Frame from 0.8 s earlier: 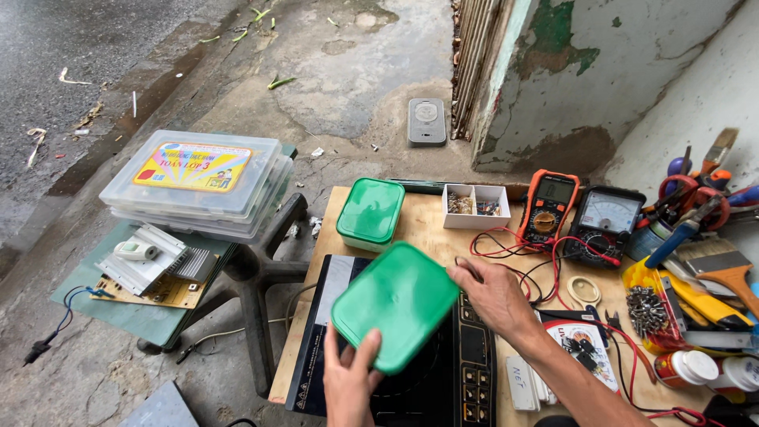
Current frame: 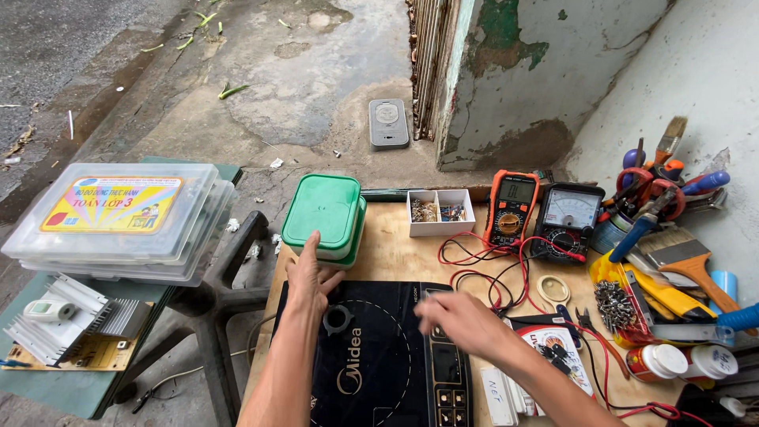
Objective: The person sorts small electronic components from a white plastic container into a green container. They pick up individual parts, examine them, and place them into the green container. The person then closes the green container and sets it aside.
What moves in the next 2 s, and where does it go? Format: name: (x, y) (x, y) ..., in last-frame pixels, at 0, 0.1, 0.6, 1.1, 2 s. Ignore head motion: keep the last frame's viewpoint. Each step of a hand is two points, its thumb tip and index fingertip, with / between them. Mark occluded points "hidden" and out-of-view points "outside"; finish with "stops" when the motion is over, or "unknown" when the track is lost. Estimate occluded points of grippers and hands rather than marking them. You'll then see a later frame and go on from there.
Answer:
green-lidded plastic container: (321, 213) (323, 215) (317, 218) (294, 210) (296, 214)
thin metal tweezers: hidden hidden (377, 287) (369, 273) (464, 338)
left hand: (316, 233)/(292, 255) (316, 231)/(294, 258) (308, 217)/(292, 230) (285, 212)/(271, 228) (237, 381)/(237, 383)
right hand: (420, 307)/(422, 334) (411, 273)/(403, 290) (351, 241)/(351, 245) (345, 246)/(342, 250) (462, 342)/(478, 370)

